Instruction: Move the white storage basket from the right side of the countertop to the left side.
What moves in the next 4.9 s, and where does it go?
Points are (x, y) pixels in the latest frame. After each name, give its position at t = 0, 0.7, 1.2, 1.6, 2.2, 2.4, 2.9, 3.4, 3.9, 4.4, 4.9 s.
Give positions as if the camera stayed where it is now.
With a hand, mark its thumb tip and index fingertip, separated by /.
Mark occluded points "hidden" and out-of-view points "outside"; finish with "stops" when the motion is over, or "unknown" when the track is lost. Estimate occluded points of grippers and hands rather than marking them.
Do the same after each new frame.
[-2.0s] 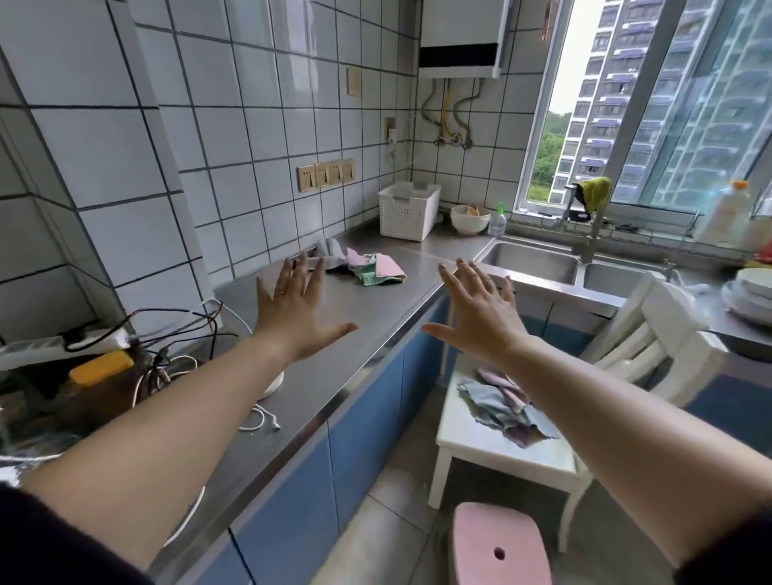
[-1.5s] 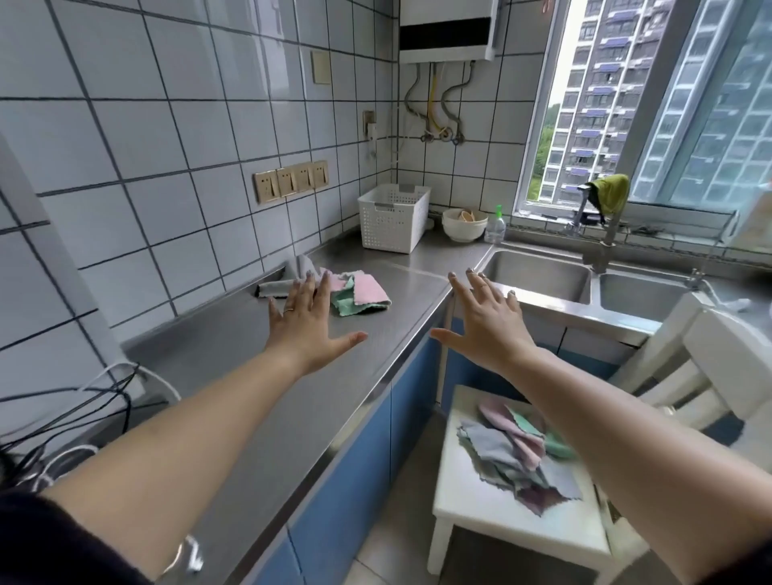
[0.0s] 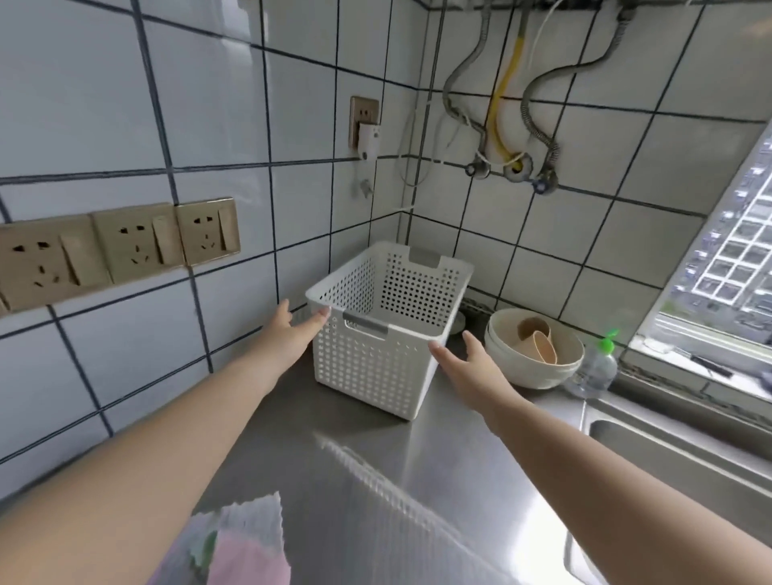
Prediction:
white perforated storage basket: (388, 326) (387, 325) (385, 341) (351, 433) hidden hidden hidden hidden hidden hidden hidden
left hand: (327, 301)/(286, 294) (331, 297)/(323, 296) (302, 337)/(305, 316) (176, 522)/(201, 430) unknown
right hand: (430, 335)/(466, 325) (433, 341)/(425, 323) (455, 387)/(443, 347) (498, 555)/(462, 469) unknown

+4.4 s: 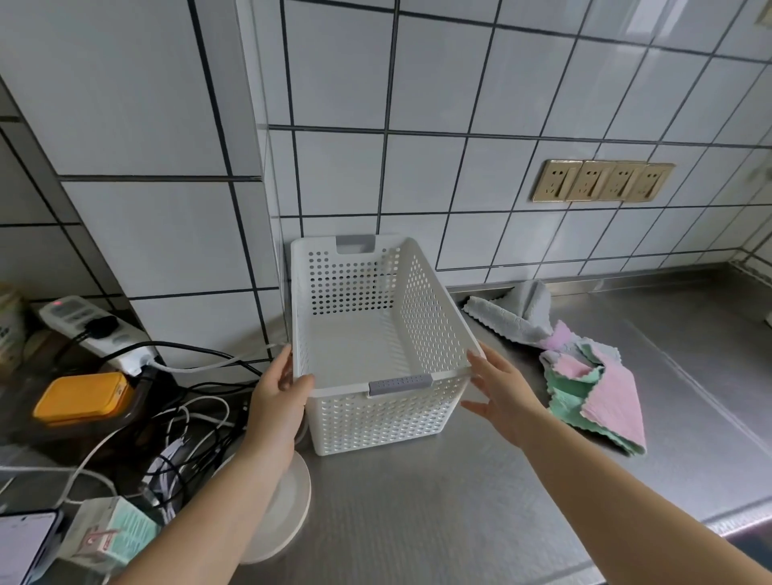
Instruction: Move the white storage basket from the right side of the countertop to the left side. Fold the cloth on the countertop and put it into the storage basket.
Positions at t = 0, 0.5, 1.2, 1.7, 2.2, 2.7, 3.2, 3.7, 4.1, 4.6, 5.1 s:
white perforated storage basket: (374, 344) (387, 374) (387, 374) hidden hidden hidden hidden hidden hidden hidden hidden
left hand: (315, 377)/(303, 339) (359, 412)/(342, 351) outside unknown
right hand: (465, 353)/(461, 340) (534, 431)/(539, 401) outside unknown

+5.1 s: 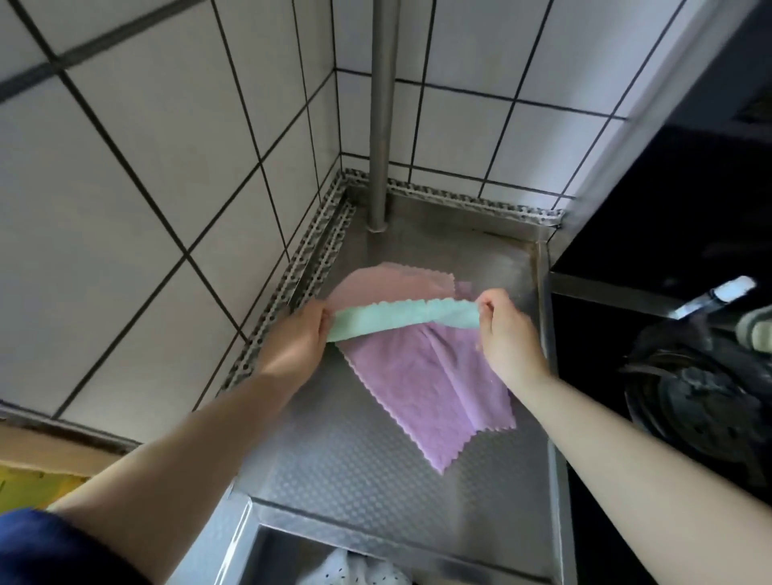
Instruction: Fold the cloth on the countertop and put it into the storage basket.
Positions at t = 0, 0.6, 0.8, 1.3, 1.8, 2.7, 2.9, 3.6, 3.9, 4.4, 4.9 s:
green and pink cloth: (398, 308) (435, 273) (435, 273) (412, 392) (393, 524) (392, 481) (391, 482) (391, 480) (393, 480) (385, 494) (382, 491)
left hand: (326, 314)/(322, 317) (347, 228)/(339, 218) (335, 208)/(322, 204) (266, 404)/(264, 404) (288, 527)/(277, 522) (302, 427)/(293, 425) (301, 431)/(291, 441) (379, 490)/(375, 456) (383, 489)/(364, 447) (325, 508)/(329, 512) (336, 533)/(331, 550)
right hand: (483, 304)/(477, 307) (569, 207)/(572, 182) (589, 211)/(584, 200) (557, 396)/(547, 403) (496, 509)/(491, 509) (485, 440)/(484, 443) (482, 440)/(486, 448) (396, 497)/(393, 458) (421, 503)/(426, 452) (395, 456)/(388, 425) (376, 441)/(374, 416)

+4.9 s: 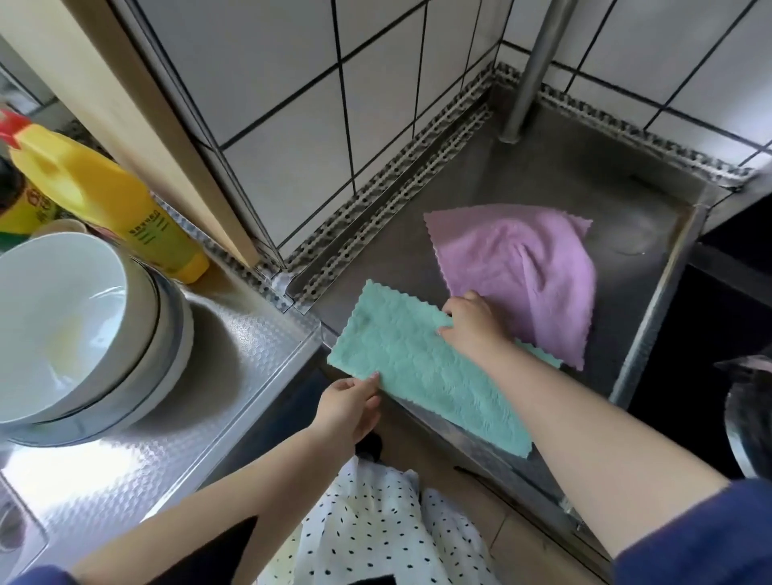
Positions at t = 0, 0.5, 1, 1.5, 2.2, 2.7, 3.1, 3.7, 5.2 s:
green and pink cloth: (428, 365) (429, 332) (415, 333) (409, 351) (409, 353) (418, 301) (423, 291) (422, 284) (409, 289)
left hand: (381, 375)/(371, 386) (369, 290)/(368, 282) (379, 307)/(370, 267) (345, 353)/(380, 337) (350, 392)/(385, 363) (387, 295)/(369, 313) (395, 265)/(383, 287) (388, 263)/(382, 252) (364, 272)/(381, 248)
right hand: (438, 325)/(443, 305) (451, 287)/(465, 281) (456, 333)/(473, 314) (452, 378)/(442, 370) (456, 452)/(423, 397) (457, 296)/(460, 314) (465, 277)/(464, 298) (466, 274)/(476, 266) (443, 315)/(435, 295)

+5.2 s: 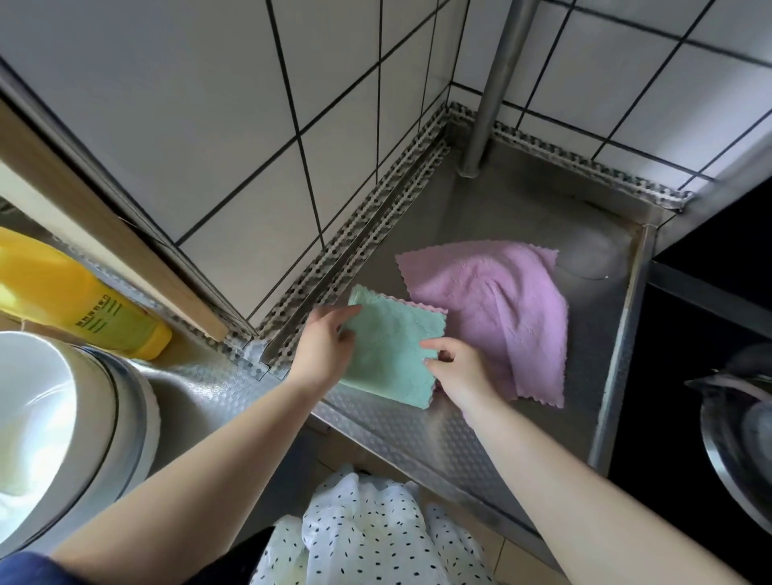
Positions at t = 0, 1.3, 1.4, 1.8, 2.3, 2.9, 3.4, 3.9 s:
green and pink cloth: (391, 347) (352, 379) stops
purple and grey cloth: (495, 308) (490, 310) (497, 308) (531, 333) (551, 254) (520, 308) (498, 361) (495, 350)
left hand: (341, 329)/(356, 301) (430, 348)/(455, 325) (446, 349)/(469, 326) (482, 288)/(468, 283) (503, 137)/(497, 136) (456, 307)/(442, 302) (436, 314)/(439, 299) (446, 274)/(443, 259)
right hand: (427, 363)/(417, 344) (479, 376)/(477, 376) (496, 371)/(496, 371) (619, 352)/(595, 332) (758, 202)/(738, 191) (655, 375)/(651, 387) (617, 387)/(617, 400) (604, 340)/(602, 340)

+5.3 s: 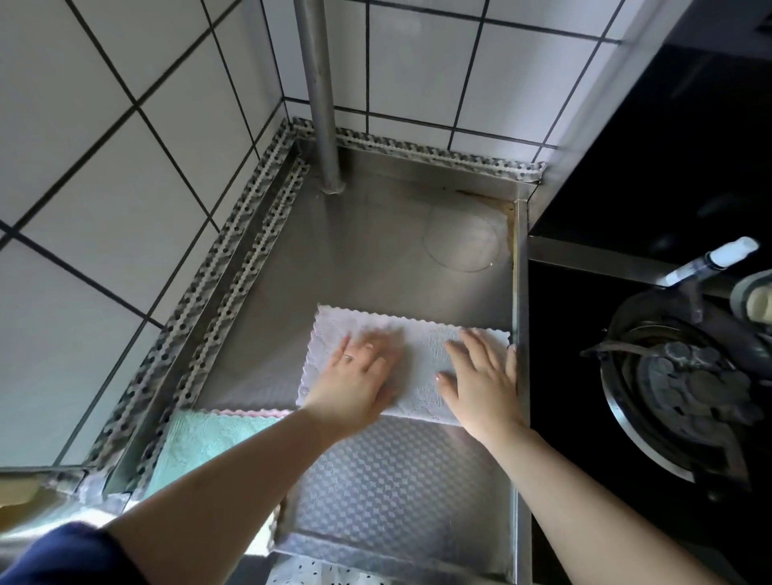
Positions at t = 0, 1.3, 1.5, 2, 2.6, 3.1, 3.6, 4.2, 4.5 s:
purple and grey cloth: (410, 364) (394, 423) (396, 454) (399, 482) (410, 434) (406, 412) stops
left hand: (395, 388)/(396, 354) (323, 440)/(371, 409) (332, 480)/(370, 442) (335, 551)/(376, 499) (356, 427)/(349, 463) (367, 398)/(355, 398) (373, 406)/(375, 368) (387, 414)/(373, 372) (361, 414)/(350, 374)
right hand: (440, 376)/(449, 351) (440, 455)/(413, 413) (444, 490)/(415, 444) outside/(427, 531) (459, 422)/(461, 454) (453, 380)/(452, 404) (428, 403)/(431, 373) (402, 423)/(421, 371) (449, 401)/(449, 381)

